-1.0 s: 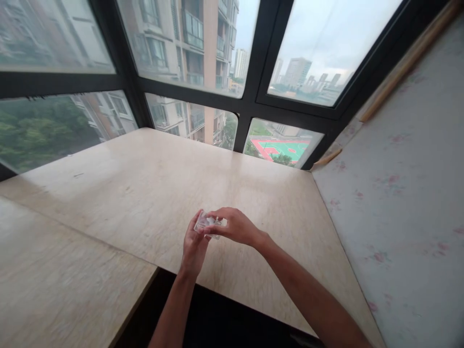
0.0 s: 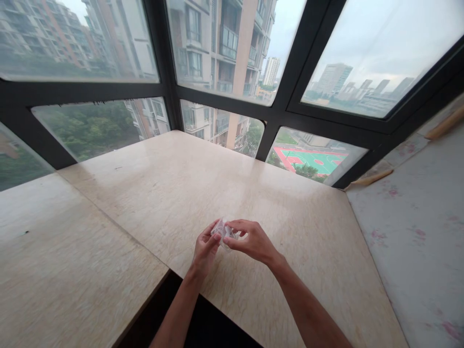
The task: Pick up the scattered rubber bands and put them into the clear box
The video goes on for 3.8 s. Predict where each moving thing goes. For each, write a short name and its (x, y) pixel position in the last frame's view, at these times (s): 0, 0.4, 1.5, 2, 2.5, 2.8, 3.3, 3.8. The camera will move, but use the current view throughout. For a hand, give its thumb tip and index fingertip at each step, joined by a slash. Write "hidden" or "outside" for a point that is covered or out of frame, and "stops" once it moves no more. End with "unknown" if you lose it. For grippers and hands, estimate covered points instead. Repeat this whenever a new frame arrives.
clear plastic box: (223, 234) (231, 225) (202, 219) (183, 204) (187, 203) (270, 231) (350, 288) (351, 287)
clear plastic lid: (225, 231) (234, 223) (262, 230) (298, 272) (346, 297) (373, 295) (392, 294) (407, 297)
bunch of colored rubber bands: (224, 234) (231, 227) (200, 222) (184, 208) stops
left hand: (219, 233)/(220, 220) (227, 228)/(228, 215) (189, 210)/(202, 206) (194, 206)/(183, 197) (186, 191)/(186, 191) (268, 236)/(257, 213) (343, 298)/(334, 270) (334, 293)/(333, 267)
right hand: (225, 240)/(222, 227) (235, 234)/(231, 218) (266, 241)/(258, 228) (299, 267)/(288, 256) (354, 286)/(329, 279) (384, 291)/(363, 284) (400, 297)/(383, 284) (409, 308)/(397, 296)

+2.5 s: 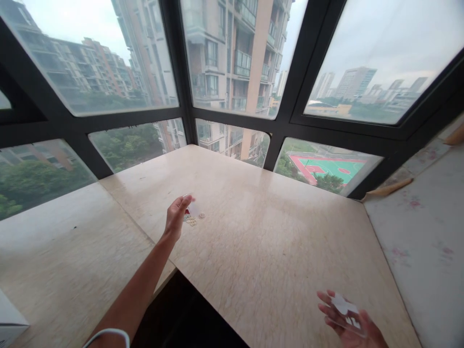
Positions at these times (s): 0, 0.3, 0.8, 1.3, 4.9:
clear plastic box: (191, 207) (258, 234) (341, 301) (351, 304) (353, 312)
clear plastic lid: (347, 314) (374, 314) (392, 314) (401, 315) (386, 312)
bunch of colored rubber bands: (193, 218) (193, 218) (193, 218) (193, 218) (205, 214)
left hand: (191, 197)/(193, 197) (261, 240)/(254, 219) (345, 316)/(337, 285) (341, 313)/(341, 283) (201, 207)/(205, 207)
right hand: (358, 304)/(332, 294) (396, 315)/(371, 304) (420, 326)/(399, 308) (426, 337)/(416, 324) (296, 298)/(292, 307)

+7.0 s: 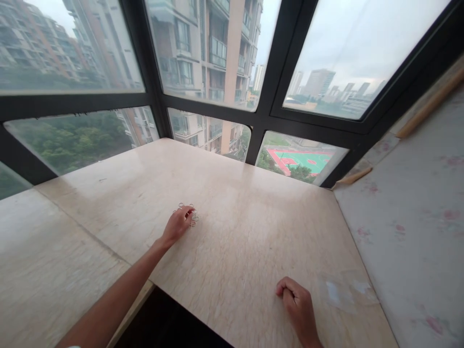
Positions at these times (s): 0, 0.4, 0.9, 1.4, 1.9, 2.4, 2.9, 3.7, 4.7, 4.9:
bunch of colored rubber bands: (189, 216) (185, 219) (191, 221) (197, 222) (197, 223) (198, 222) (199, 221) (204, 218) (210, 219) (210, 219)
left hand: (191, 213)/(194, 212) (175, 211)/(178, 207) (215, 227)/(215, 224) (188, 207)/(187, 205) (188, 215)/(190, 211) (188, 225)/(190, 221) (193, 237)/(192, 236) (216, 216)/(216, 219) (213, 220)/(214, 217) (207, 218)/(207, 216)

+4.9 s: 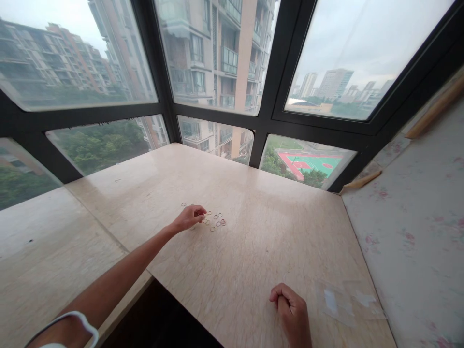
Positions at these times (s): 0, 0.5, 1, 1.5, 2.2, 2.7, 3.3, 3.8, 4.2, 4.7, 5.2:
left hand: (205, 217)/(206, 216) (181, 222)/(188, 215) (189, 227)/(194, 227) (201, 225)/(204, 220) (198, 210)/(199, 211) (216, 201)/(214, 200) (205, 203)/(207, 201) (183, 216)/(186, 216) (210, 230)/(211, 228) (210, 233)/(214, 228) (211, 231)/(210, 231)

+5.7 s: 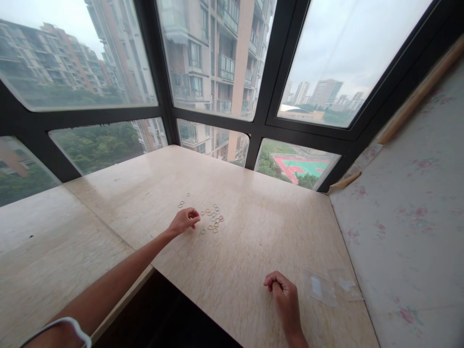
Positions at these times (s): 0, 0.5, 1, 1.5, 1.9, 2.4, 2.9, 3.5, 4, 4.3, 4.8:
left hand: (201, 219)/(198, 219) (199, 221)/(197, 219) (199, 223)/(198, 225) (195, 220)/(192, 220) (228, 219)/(226, 219) (207, 217)/(207, 217) (233, 216)/(232, 218) (196, 210)/(197, 210) (220, 212)/(222, 210) (192, 199)/(192, 199) (205, 221)/(207, 213)

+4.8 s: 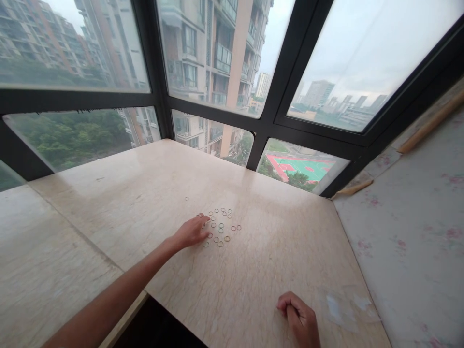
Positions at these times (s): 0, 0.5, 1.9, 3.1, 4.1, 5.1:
left hand: (208, 232)/(210, 221) (201, 246)/(202, 240) (264, 296)/(265, 295) (261, 296)/(265, 296) (263, 298)/(265, 297) (229, 238)/(227, 241)

